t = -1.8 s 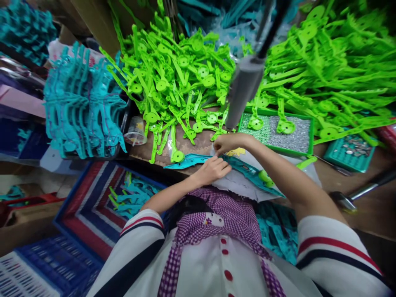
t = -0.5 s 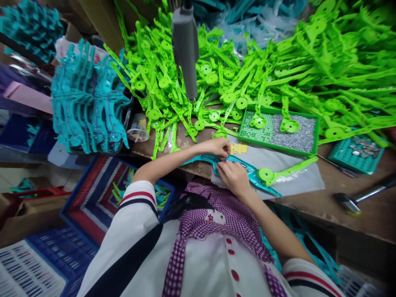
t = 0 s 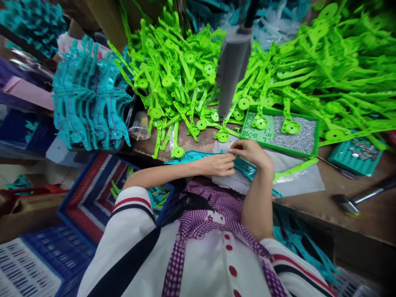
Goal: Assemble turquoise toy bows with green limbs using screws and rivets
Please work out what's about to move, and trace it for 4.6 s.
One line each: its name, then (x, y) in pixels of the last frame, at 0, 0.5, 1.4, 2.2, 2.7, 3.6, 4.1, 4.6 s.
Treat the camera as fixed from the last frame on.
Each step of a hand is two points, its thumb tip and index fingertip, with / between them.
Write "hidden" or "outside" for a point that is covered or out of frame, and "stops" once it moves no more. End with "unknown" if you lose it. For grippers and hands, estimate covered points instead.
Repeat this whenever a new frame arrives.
left hand: (230, 168)/(229, 171) (228, 158)/(230, 159) (229, 160)/(229, 160) (228, 163)/(230, 161) (229, 163)/(230, 162) (226, 163)/(231, 164) (228, 163)/(230, 157) (228, 162)/(230, 158)
right hand: (229, 150)/(230, 152) (240, 145)/(241, 147) (237, 155)/(236, 154) (231, 157)/(231, 160) (232, 158)/(232, 161) (230, 157)/(233, 159) (238, 158)/(236, 158) (235, 171)/(228, 160)

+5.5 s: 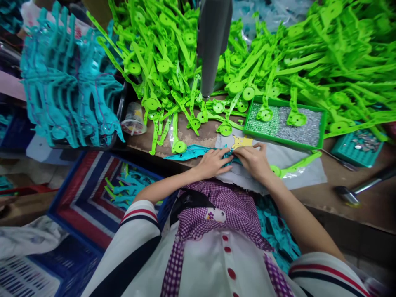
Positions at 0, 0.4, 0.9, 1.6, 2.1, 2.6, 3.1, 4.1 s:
left hand: (232, 167)/(233, 158) (232, 167)/(233, 157) (231, 166)/(232, 158) (231, 174)/(233, 156) stops
right hand: (236, 153)/(232, 153) (236, 151)/(234, 152) (235, 149)/(239, 149) (257, 152)/(254, 150) (248, 173)/(243, 161) (244, 171)/(240, 158) (246, 173)/(238, 157) (272, 174)/(271, 163)

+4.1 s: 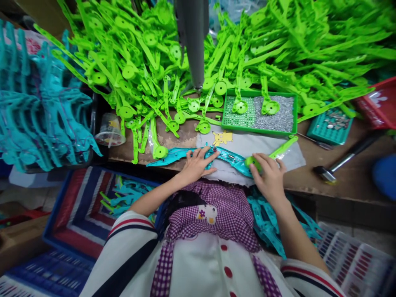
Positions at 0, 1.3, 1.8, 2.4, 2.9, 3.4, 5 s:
turquoise bow cover half: hidden hidden hidden outside outside outside (239, 202)
left hand: (215, 169)/(218, 153) (224, 162)/(227, 160) unknown
right hand: (253, 165)/(251, 155) (258, 166)/(259, 151) outside outside unknown

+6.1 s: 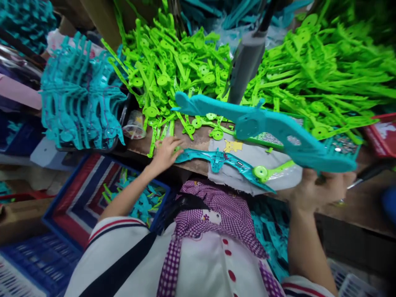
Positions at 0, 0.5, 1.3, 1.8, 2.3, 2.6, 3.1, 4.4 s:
turquoise bow cover half: (254, 124) (192, 160) (190, 148) (188, 154) (185, 154) (177, 127) (196, 131) (216, 140)
small green plastic plug: (270, 150) (270, 150) (260, 171) (244, 167) (240, 165) hidden hidden hidden
left hand: (187, 155)/(188, 147) (220, 165)/(213, 156) (226, 167)/(214, 154) (224, 172)/(207, 162) (223, 175)/(205, 162) (224, 149)/(203, 139) (238, 139)/(225, 135) (182, 162)/(180, 136)
right hand: (282, 162)/(286, 162) (267, 175)/(279, 164) (263, 162)/(263, 162) (245, 163)/(246, 163) (238, 165)/(238, 164) (259, 138)/(254, 129) (247, 153)/(252, 149) (284, 142)/(284, 132)

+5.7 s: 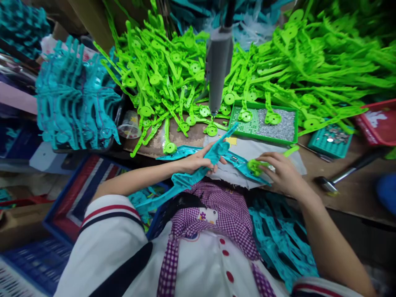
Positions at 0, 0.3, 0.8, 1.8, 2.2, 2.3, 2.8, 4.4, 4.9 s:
turquoise bow cover half: (184, 180) (191, 188) (192, 195) (192, 200) (192, 202) (193, 201) (188, 193) (190, 175) (212, 152)
small green plastic plug: hidden (259, 164) (230, 161) (225, 165) (223, 166) (224, 166) (219, 153) hidden hidden
left hand: (215, 168)/(228, 144) (217, 172)/(228, 148) (218, 179)/(224, 155) (217, 183)/(221, 159) (218, 184)/(221, 159) (218, 183)/(221, 158) (214, 172)/(219, 145) (207, 176)/(219, 157) (172, 158)/(181, 145)
right hand: (261, 163)/(257, 159) (256, 163)/(255, 162) (231, 163)/(232, 159) (224, 166)/(226, 164) (222, 169)/(224, 166) (222, 168)/(224, 166) (217, 157)/(219, 156) (251, 169)/(255, 170) unknown

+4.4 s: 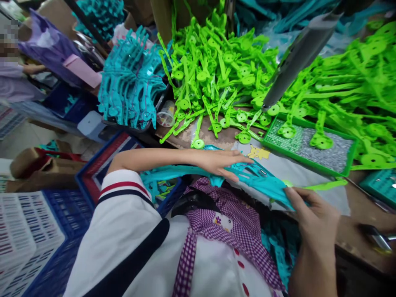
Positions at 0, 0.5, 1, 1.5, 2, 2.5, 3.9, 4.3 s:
turquoise bow cover half: (215, 175) (243, 159) (242, 154) (242, 157) (245, 156) (240, 155) (239, 155) (243, 156)
left hand: (236, 181)/(254, 166) (201, 153)/(211, 143) (194, 152)/(213, 142) (198, 153)/(213, 142) (201, 153)/(215, 142) (195, 157)/(211, 140) (219, 167)/(235, 141) (264, 166)/(288, 160)

